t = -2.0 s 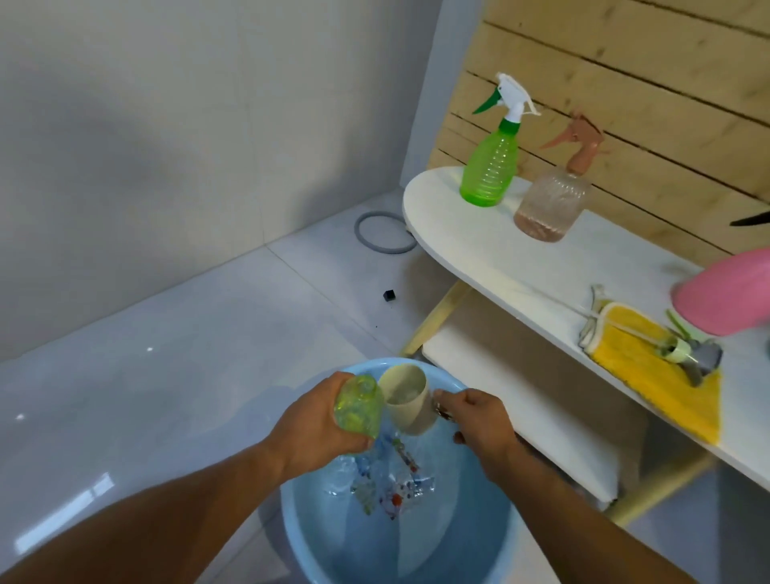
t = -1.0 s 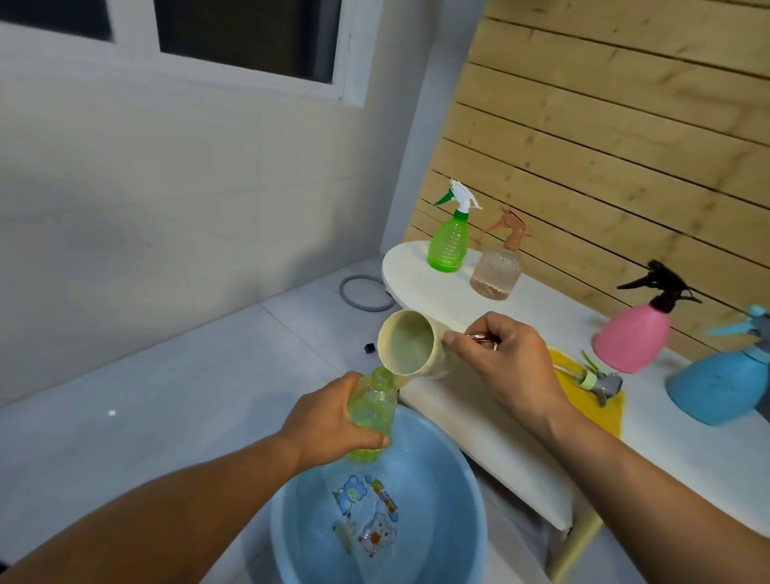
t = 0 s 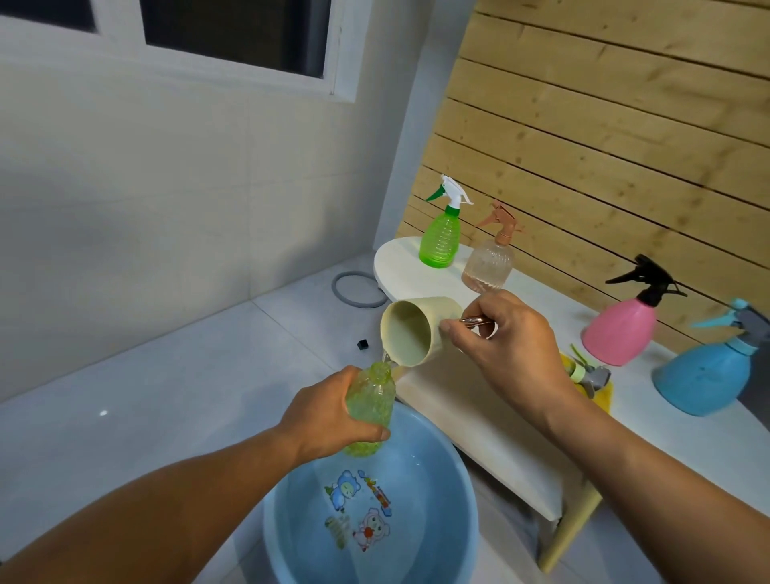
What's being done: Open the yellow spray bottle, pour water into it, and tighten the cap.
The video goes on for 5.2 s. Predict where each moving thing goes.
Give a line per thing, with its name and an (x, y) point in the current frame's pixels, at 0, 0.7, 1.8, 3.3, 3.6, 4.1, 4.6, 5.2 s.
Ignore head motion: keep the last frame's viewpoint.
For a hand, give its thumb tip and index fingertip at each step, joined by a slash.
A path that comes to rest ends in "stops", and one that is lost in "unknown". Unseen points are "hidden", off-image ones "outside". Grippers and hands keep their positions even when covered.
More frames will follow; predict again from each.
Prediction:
yellow-green translucent bottle: (369, 407) (371, 407) (352, 421) (324, 419) (342, 417) (364, 406) (366, 405) (372, 407)
cream mug with ring handle: (419, 331) (419, 325) (404, 374) (369, 429) (393, 392) (412, 353) (419, 347) (427, 341)
left hand: (390, 435)/(370, 386) (393, 434)/(371, 384) (369, 447)/(358, 400) (335, 447)/(328, 404) (359, 444)/(346, 398) (384, 429)/(365, 385) (388, 427)/(368, 383) (393, 429)/(374, 387)
right hand: (447, 323)/(466, 333) (442, 323)/(460, 329) (429, 368)/(446, 390) (394, 427)/(393, 445) (423, 386)/(432, 405) (449, 338)/(466, 359) (451, 333)/(468, 348) (455, 330)/(476, 344)

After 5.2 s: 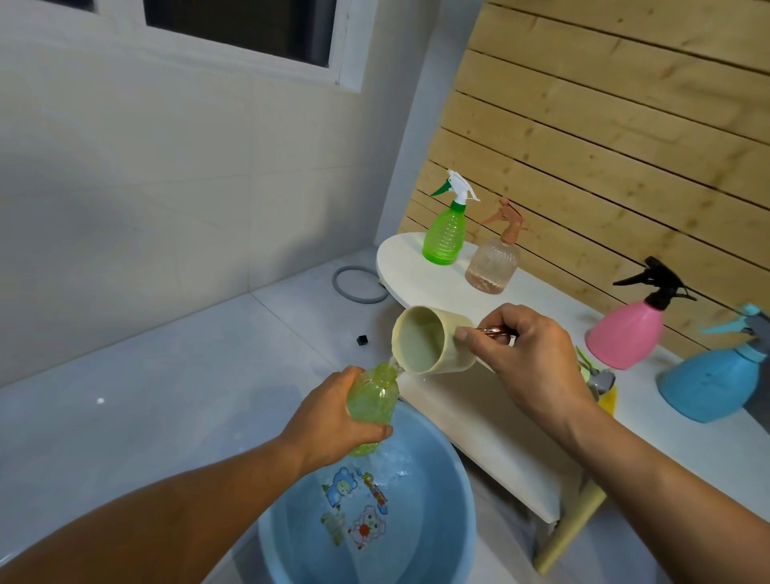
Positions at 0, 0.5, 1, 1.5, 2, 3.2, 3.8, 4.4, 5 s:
yellow-green translucent bottle: (372, 406) (376, 405) (379, 406) (378, 406) (365, 416) (326, 425) (345, 426) (356, 414) (365, 416)
cream mug with ring handle: (431, 341) (435, 336) (434, 332) (428, 329) (412, 358) (368, 455) (392, 374) (402, 354) (419, 350)
left hand: (393, 429)/(374, 386) (397, 429)/(377, 384) (400, 429)/(379, 384) (400, 430)/(379, 385) (382, 440)/(370, 394) (337, 453)/(332, 411) (363, 450)/(348, 407) (375, 440)/(357, 396) (386, 441)/(367, 393)
right hand: (460, 330)/(481, 345) (461, 327)/(481, 339) (459, 331)/(478, 340) (445, 346)/(464, 348) (437, 353)/(455, 373) (390, 459)/(389, 470) (425, 371)/(435, 388) (436, 346)/(452, 359) (447, 346)/(463, 354)

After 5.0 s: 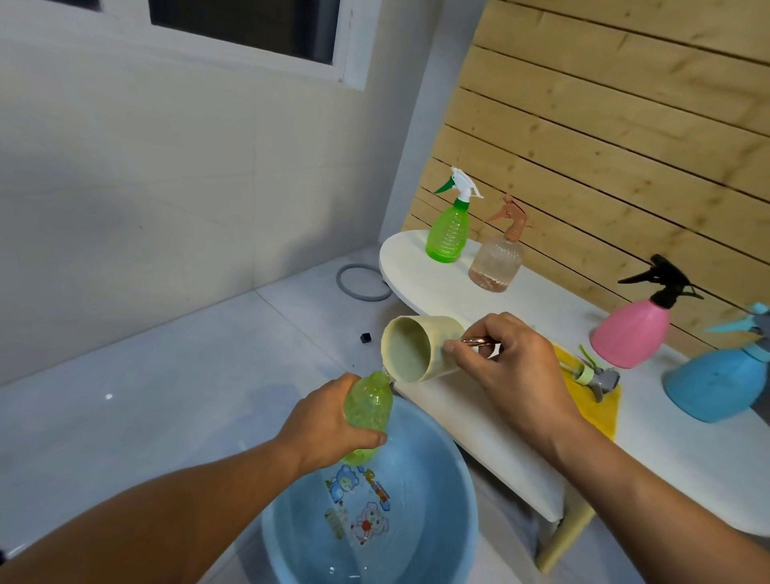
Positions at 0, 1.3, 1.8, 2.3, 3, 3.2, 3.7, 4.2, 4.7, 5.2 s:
yellow-green translucent bottle: (367, 413) (381, 412) (385, 409) (390, 381) (388, 356) (389, 355) (422, 344) (456, 351) (452, 364) (444, 362)
cream mug with ring handle: (420, 348) (453, 375) (454, 348) (439, 251) (417, 259) (417, 258) (425, 259) stops
grey and light green spray head: (598, 378) (598, 378) (598, 378) (598, 378) (598, 378) (598, 378) (598, 378) (590, 377) (582, 376) (586, 362)
left hand: (388, 438)/(369, 391) (401, 441)/(383, 392) (406, 435)/(389, 390) (409, 404)/(394, 360) (408, 376)/(394, 333) (409, 376)/(395, 334) (443, 364)/(427, 321) (481, 373)/(461, 330) (475, 387)/(455, 343) (470, 385)/(446, 340)
right hand: (449, 344)/(465, 352) (462, 384)/(479, 391) (464, 361)/(481, 369) (475, 253)/(476, 266) (447, 267)/(447, 277) (444, 257)/(448, 268) (564, 335)/(571, 341) (586, 361)/(601, 368) (584, 368)/(587, 377) (564, 346)/(597, 373)

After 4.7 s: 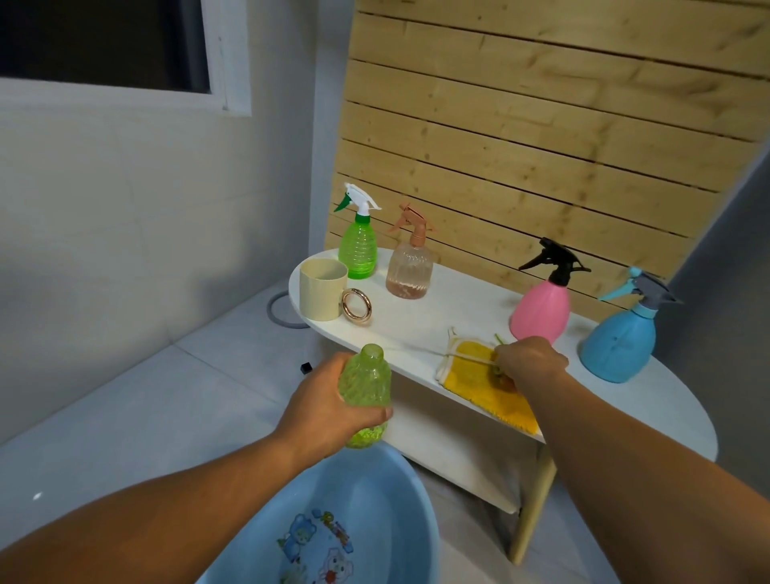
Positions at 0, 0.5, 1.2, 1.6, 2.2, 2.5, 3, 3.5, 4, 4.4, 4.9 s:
yellow-green translucent bottle: (366, 393) (356, 393) (333, 400) (323, 396) (313, 396) (316, 395) (326, 387) (329, 401) (329, 410) (328, 397) (375, 334)
grey and light green spray head: (503, 367) (503, 354) (497, 221) (452, 194) (400, 178) (367, 207) (308, 311) (322, 336) (315, 350) (313, 325) (385, 255)
left hand: (390, 412)/(367, 368) (383, 412)/(357, 367) (362, 416)/(334, 379) (352, 409)/(325, 373) (342, 409)/(313, 371) (344, 408)/(315, 373) (355, 406)/(332, 363) (353, 422)/(337, 375) (348, 427)/(336, 378) (346, 413)/(343, 366) (390, 345)/(385, 310)
right hand: (503, 359)/(509, 367) (481, 341)/(516, 361) (474, 216)/(486, 219) (434, 190)/(445, 195) (384, 188)/(400, 190) (358, 219)/(374, 218) (314, 335)/(334, 322) (340, 362)/(341, 343) (332, 369)/(327, 350) (327, 353)/(323, 325) (382, 288)/(382, 259)

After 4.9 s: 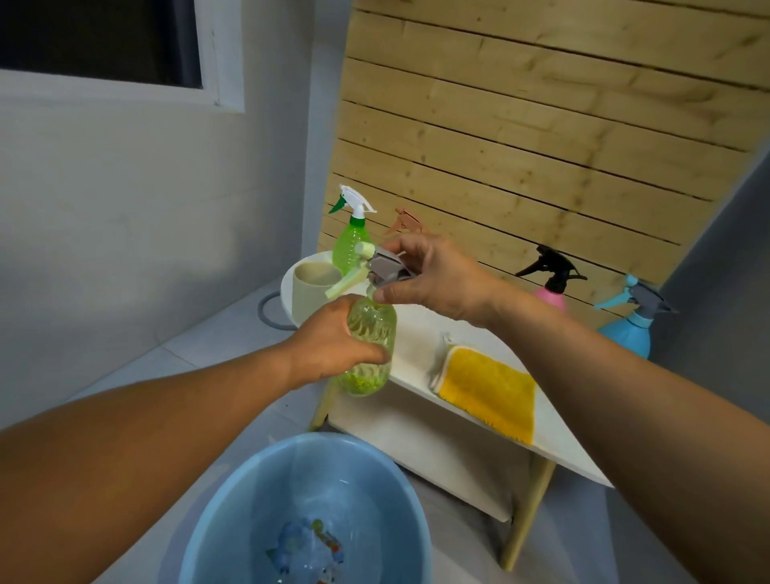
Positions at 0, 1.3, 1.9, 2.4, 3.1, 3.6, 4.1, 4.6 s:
yellow-green translucent bottle: (369, 344) (418, 325) stops
grey and light green spray head: (381, 267) (448, 247) (439, 248) stops
left hand: (384, 355)/(379, 318) (440, 234)/(431, 207) (432, 236)/(434, 232) stops
right hand: (377, 298)/(377, 268) (421, 273)/(441, 250) (413, 276)/(436, 269) (412, 264)/(436, 265) (423, 265)/(433, 270) (412, 265)/(436, 267) (431, 263)/(430, 269) (424, 265)/(433, 276)

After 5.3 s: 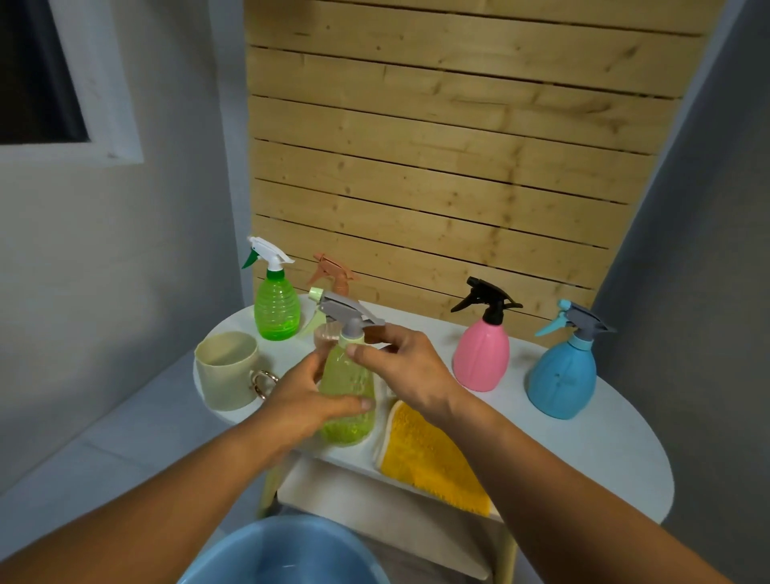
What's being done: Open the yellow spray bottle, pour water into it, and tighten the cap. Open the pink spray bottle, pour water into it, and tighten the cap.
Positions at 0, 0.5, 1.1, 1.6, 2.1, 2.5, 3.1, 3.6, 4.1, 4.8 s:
yellow-green translucent bottle: (346, 393) (384, 333) (410, 328) (411, 329) (411, 331) stops
grey and light green spray head: (344, 312) (383, 261) (410, 268) stops
pink bottle: (481, 356) (481, 356) (481, 356) (481, 356) (481, 356) (481, 356) (365, 383) (226, 501) (205, 524) (192, 522)
black spray head: (488, 299) (488, 299) (488, 299) (488, 299) (488, 299) (485, 285) (412, 295) (290, 452) (273, 499) (331, 445)
left hand: (376, 404)/(358, 353) (404, 350)/(383, 309) (423, 342)/(413, 310) (422, 338)/(414, 308) (433, 341)/(409, 305) (436, 326)/(385, 282) (382, 460)/(347, 329) (196, 540)/(213, 459) (200, 581)/(191, 462) (153, 487)/(209, 541)
right hand: (347, 350)/(351, 335) (380, 279)/(400, 258) (415, 262)/(416, 267) (413, 260)/(417, 267) (460, 272)/(477, 265) (486, 300)/(486, 289) (402, 290)/(412, 288) (288, 436)/(309, 423) (279, 450)/(299, 449) (328, 421)/(333, 398)

